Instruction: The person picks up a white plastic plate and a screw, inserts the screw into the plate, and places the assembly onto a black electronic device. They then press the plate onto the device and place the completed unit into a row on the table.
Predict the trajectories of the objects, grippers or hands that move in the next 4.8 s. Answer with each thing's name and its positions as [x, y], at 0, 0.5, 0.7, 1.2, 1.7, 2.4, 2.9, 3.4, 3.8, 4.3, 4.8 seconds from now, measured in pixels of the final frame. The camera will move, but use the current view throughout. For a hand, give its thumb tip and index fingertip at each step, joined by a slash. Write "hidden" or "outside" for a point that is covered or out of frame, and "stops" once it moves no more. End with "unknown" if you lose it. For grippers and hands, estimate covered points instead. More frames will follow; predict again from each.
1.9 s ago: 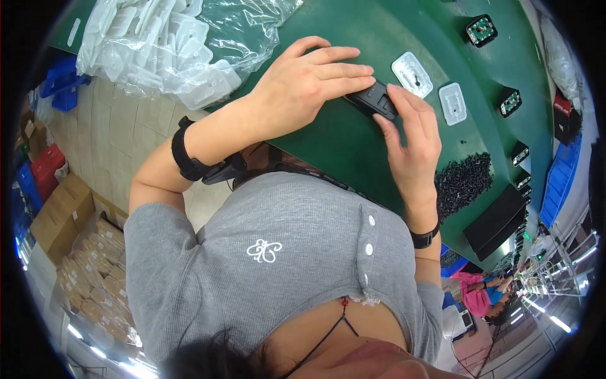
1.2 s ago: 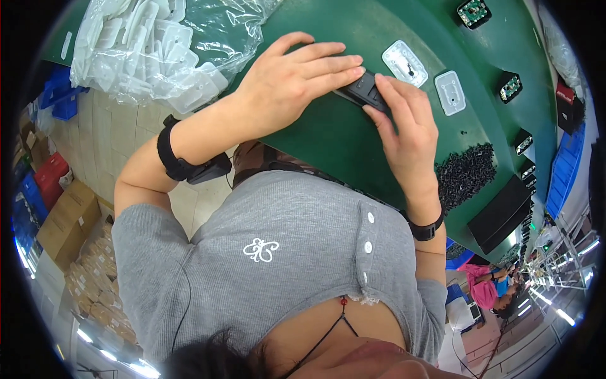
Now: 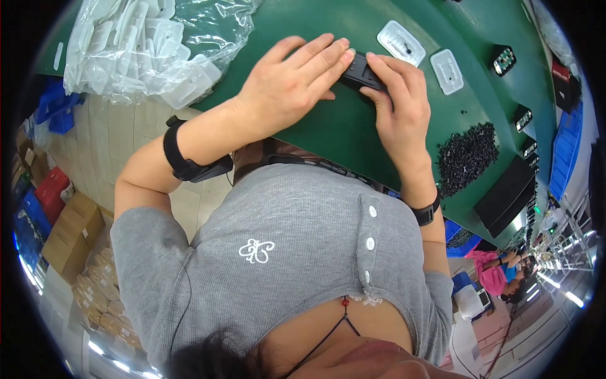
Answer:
black device with white cover: [360, 73] [429, 35] [477, 15] [483, 6] outside stops
white plastic plate: [401, 44] [401, 44] [401, 44] [406, 48] [404, 48] [405, 49] [390, 58] [383, 54] [423, 53] [467, 57] [503, 64]
black electronic device: outside outside outside outside outside outside outside [414, 46] [390, 57] [414, 58] [499, 51]
left hand: [326, 85]/[351, 55] [418, 60]/[397, 45] [414, 44]/[411, 14] [385, 57]/[413, 34] [384, 54]/[407, 33] [385, 53]/[405, 36] [370, 63]/[392, 41] [356, 51]/[391, 21] [341, 51]/[382, 40] [380, 59]/[397, 29] outside
right hand: [367, 86]/[370, 57] [432, 51]/[448, 25] [485, 20]/[488, 10] [492, 8]/[494, 4] [412, 58]/[418, 53] [451, 13]/outside outside [418, 65]/[432, 43] [390, 74]/[398, 52] [412, 61]/[424, 37] [501, 65]/[513, 50]

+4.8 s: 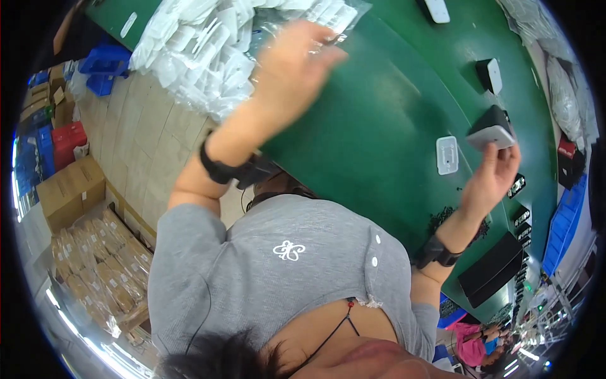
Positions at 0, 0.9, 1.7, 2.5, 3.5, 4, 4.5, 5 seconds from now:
white plastic plate: [492, 138] [519, 108] stops
black electronic device: [490, 127] [514, 104] stops
white plastic plate: hidden hidden [361, 120] [398, 155] [431, 153] [432, 160] [429, 164] [419, 147]
small black screw: hidden hidden hidden hidden [421, 166] [424, 163] [420, 151] [416, 138]
left hand: [341, 60]/[331, 42] [223, 33]/[211, 28] [362, 118]/[364, 113] [391, 155]/[401, 150] [419, 163]/[425, 162] [415, 162]/[419, 156] [416, 163]/[416, 160] [409, 123]/[412, 122]
right hand: [490, 140]/[504, 125] [523, 111]/[526, 110] [463, 206]/[468, 204] [455, 209]/[457, 201] [422, 173]/[427, 167] [428, 172]/[433, 173] [429, 168]/[442, 170] [440, 154]/[457, 148]

